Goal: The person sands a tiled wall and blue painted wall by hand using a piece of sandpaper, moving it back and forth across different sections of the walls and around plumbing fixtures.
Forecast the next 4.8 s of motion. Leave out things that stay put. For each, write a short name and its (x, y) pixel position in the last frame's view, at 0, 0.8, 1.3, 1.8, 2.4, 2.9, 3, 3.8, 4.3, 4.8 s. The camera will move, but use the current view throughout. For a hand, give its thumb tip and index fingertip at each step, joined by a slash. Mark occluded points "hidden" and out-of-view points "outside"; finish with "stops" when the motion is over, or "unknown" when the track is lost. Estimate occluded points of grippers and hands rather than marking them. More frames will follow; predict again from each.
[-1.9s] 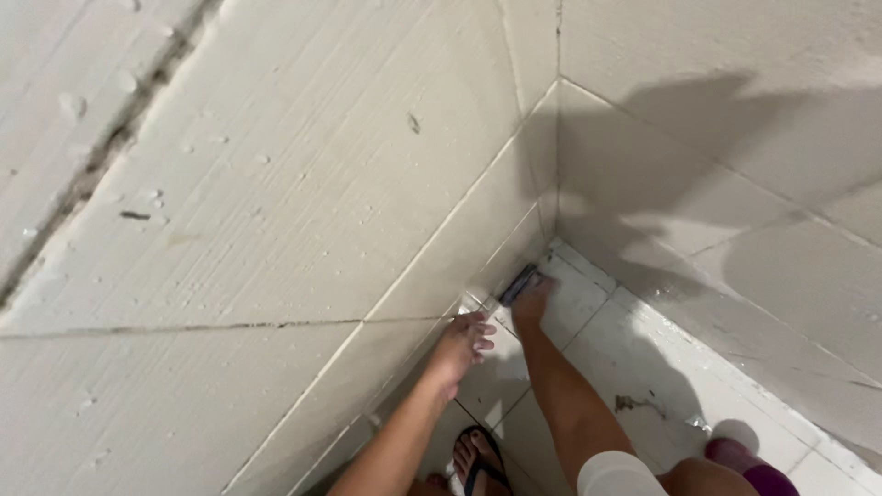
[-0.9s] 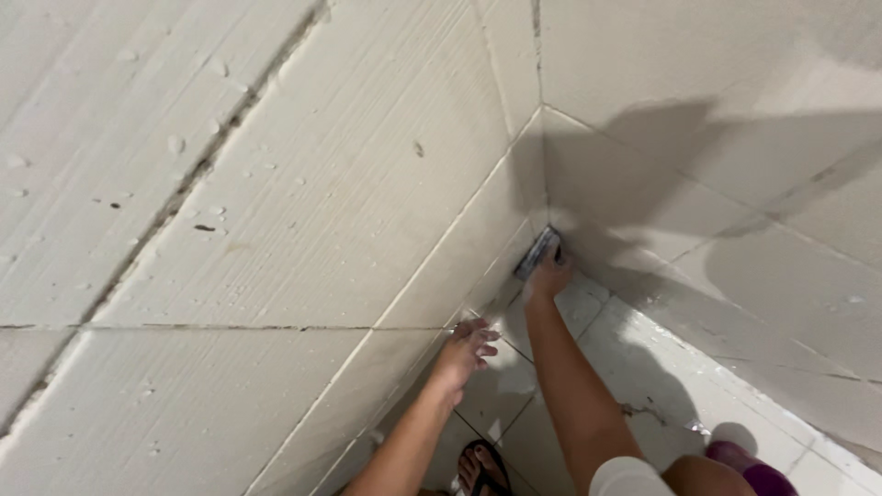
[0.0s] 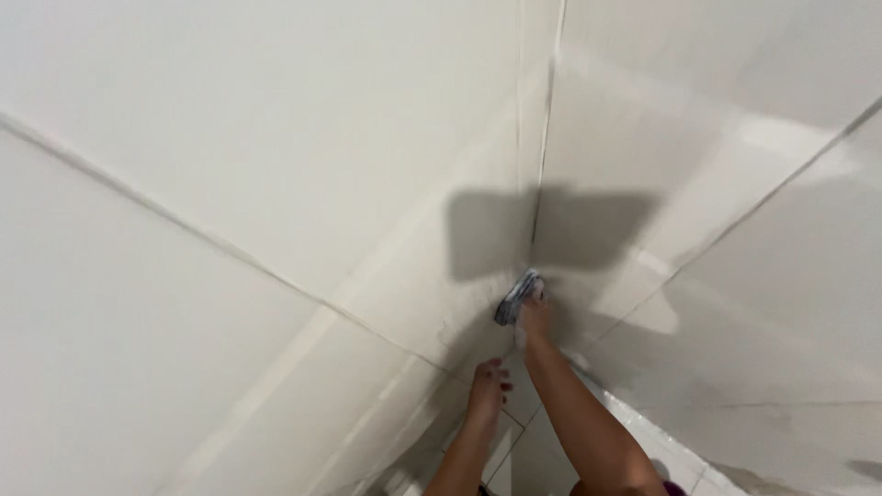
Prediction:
black handled scrub brush: (520, 296) (325, 88) outside hidden outside outside outside (0, 241) outside hidden
left hand: (495, 371)/(502, 364) (432, 320)/(449, 308) (15, 390)/(78, 319) outside outside outside outside outside/(58, 333) (308, 89)/outside unknown
right hand: (525, 286)/(531, 282) (338, 48)/(377, 41) outside unknown

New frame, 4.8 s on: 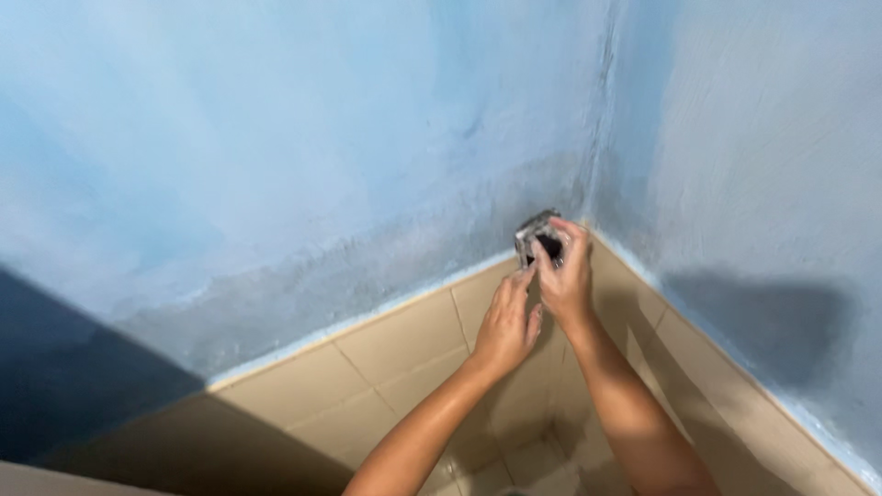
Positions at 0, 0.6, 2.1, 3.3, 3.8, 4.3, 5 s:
black handled scrub brush: (540, 238) (476, 238) (571, 197) (561, 215) (546, 203) (450, 260) (490, 237)
left hand: (534, 309)/(529, 270) (469, 275)/(468, 251) (571, 237)/(572, 203) (591, 217)/(575, 195) (582, 198)/(567, 206) (480, 266)/(470, 267) (521, 240)/(508, 240)
right hand: (536, 246)/(557, 223) (477, 241)/(487, 232) (581, 236)/(597, 200) (597, 317)/(588, 296) (576, 312)/(564, 300) (588, 316)/(579, 300) (562, 309)/(553, 295)

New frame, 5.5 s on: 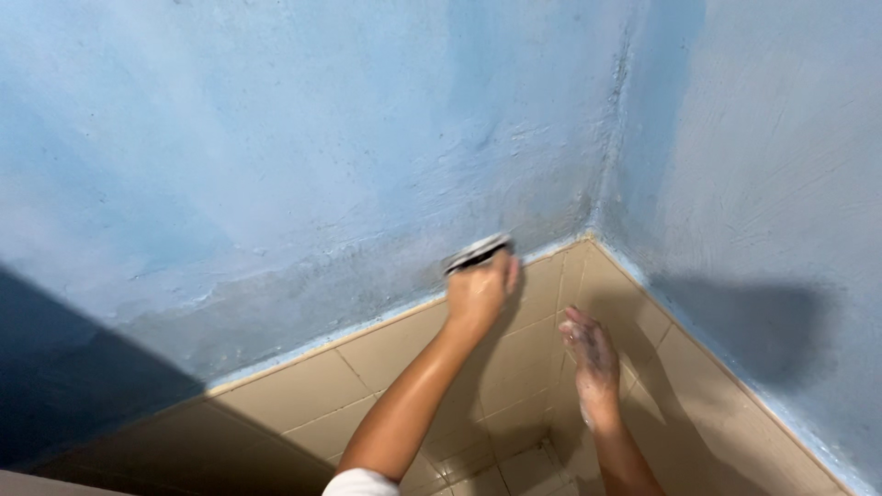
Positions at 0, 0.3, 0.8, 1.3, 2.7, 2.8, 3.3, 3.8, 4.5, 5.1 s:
black handled scrub brush: (478, 255) (528, 226) (546, 209) (525, 232) (467, 274) (479, 261) (499, 170) (460, 179) outside (533, 62)
left hand: (513, 262)/(503, 261) (568, 230)/(554, 230) (589, 205)/(572, 203) (566, 231)/(547, 221) (449, 314)/(447, 290) (441, 328)/(436, 296) (414, 301)/(409, 274) (434, 259)/(412, 222) (454, 184)/(446, 115) (388, 169)/(354, 94)
right hand: (580, 332)/(572, 314) (579, 329)/(572, 310) (596, 340)/(593, 320) (590, 332)/(582, 313) (464, 287)/(482, 260) (477, 268)/(495, 244) (490, 172)/(516, 152) (476, 158)/(486, 142) outside (501, 72)/(517, 40)

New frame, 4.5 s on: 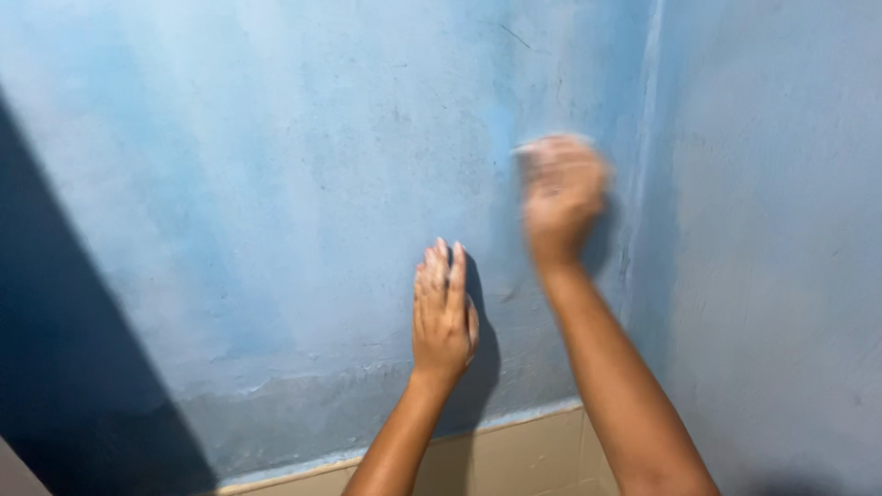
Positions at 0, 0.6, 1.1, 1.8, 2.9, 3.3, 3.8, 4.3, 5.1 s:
black handled scrub brush: (551, 161) (523, 219) (466, 253) (360, 401) (428, 388) (387, 393) (257, 438) (277, 425) (297, 353)
left hand: (464, 297)/(460, 247) (415, 279)/(399, 229) (308, 369)/(286, 324) (311, 430)/(296, 387) outside/(269, 491) (307, 487)/(289, 435) (234, 488)/(214, 447) (255, 455)/(215, 431) (251, 450)/(229, 413)
right hand: (528, 160)/(544, 152) (500, 223)/(512, 205) (456, 258)/(461, 244) (352, 418)/(341, 412) (416, 419)/(400, 414) (382, 421)/(360, 416) (247, 473)/(236, 465) (287, 439)/(252, 439) (282, 370)/(278, 355)

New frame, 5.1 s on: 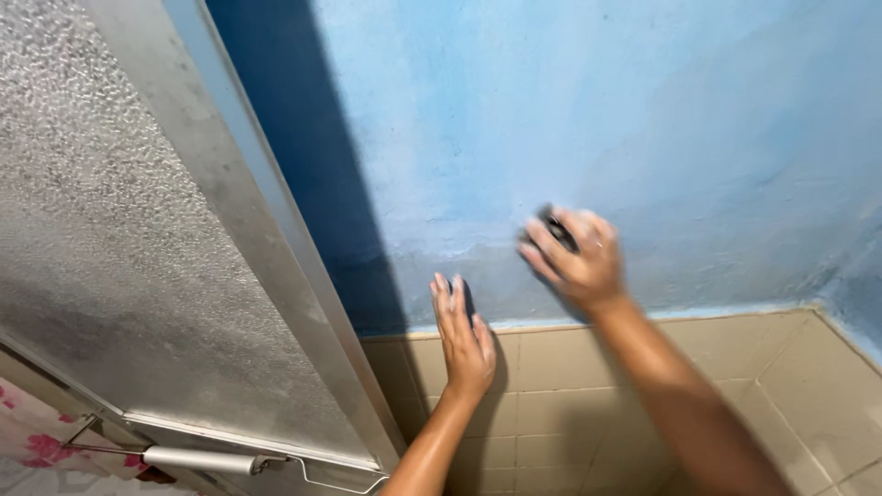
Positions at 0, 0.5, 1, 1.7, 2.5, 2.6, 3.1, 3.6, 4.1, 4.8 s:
black handled scrub brush: (553, 231) (584, 193) outside outside (707, 77) outside (697, 136) (693, 332) (655, 406) (729, 317)
left hand: (475, 317)/(460, 281) (508, 291)/(495, 249) (672, 209)/(705, 140) (584, 80)/outside (482, 166)/(450, 104) (485, 172)/(447, 111) (506, 250)/(481, 195) (615, 359)/(604, 318) (584, 419)/(587, 400) (529, 361)/(536, 361)
right hand: (531, 247)/(536, 231) (556, 215)/(567, 194) (841, 98)/outside outside (614, 115)/(624, 99) outside (611, 183)/(613, 175) (715, 339)/(716, 320) (686, 413)/(678, 400) (721, 321)/(705, 309)

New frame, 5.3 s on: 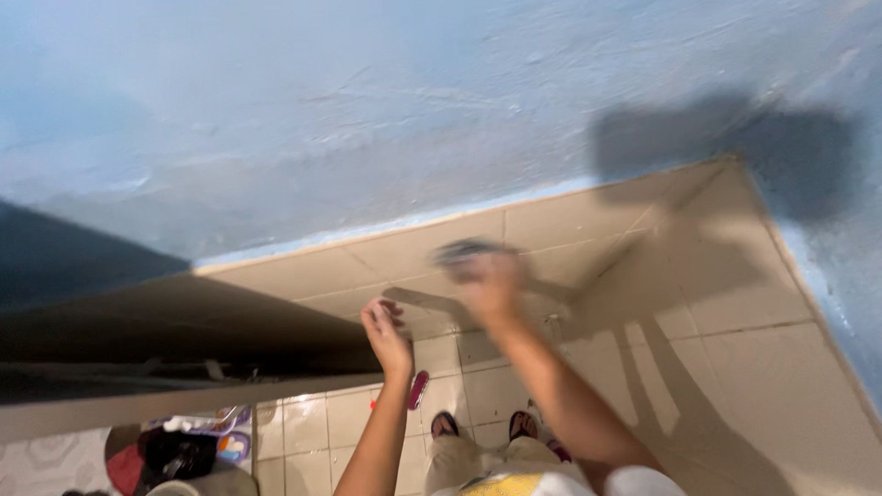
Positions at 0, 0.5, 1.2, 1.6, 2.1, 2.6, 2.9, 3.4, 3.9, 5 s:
black handled scrub brush: (469, 256) (454, 284) (488, 275) (528, 279) (642, 226) (510, 295) (545, 286) (521, 289) (513, 282) (549, 295)
left hand: (374, 309)/(386, 304) (419, 307)/(427, 305) (427, 313)/(434, 310) (436, 318)/(441, 315) (565, 289)/(565, 274) (484, 319)/(485, 313) (485, 321)/(487, 316) (488, 322)/(490, 317) (492, 318)/(495, 313) (480, 339)/(485, 337)
right hand: (453, 282)/(455, 269) (444, 298)/(454, 293) (487, 289)/(499, 275) (503, 298)/(513, 296) (628, 235)/(649, 234) (522, 302)/(528, 304) (538, 288)/(552, 291) (526, 288)/(543, 293) (528, 283)/(538, 286) (539, 300)/(546, 303)

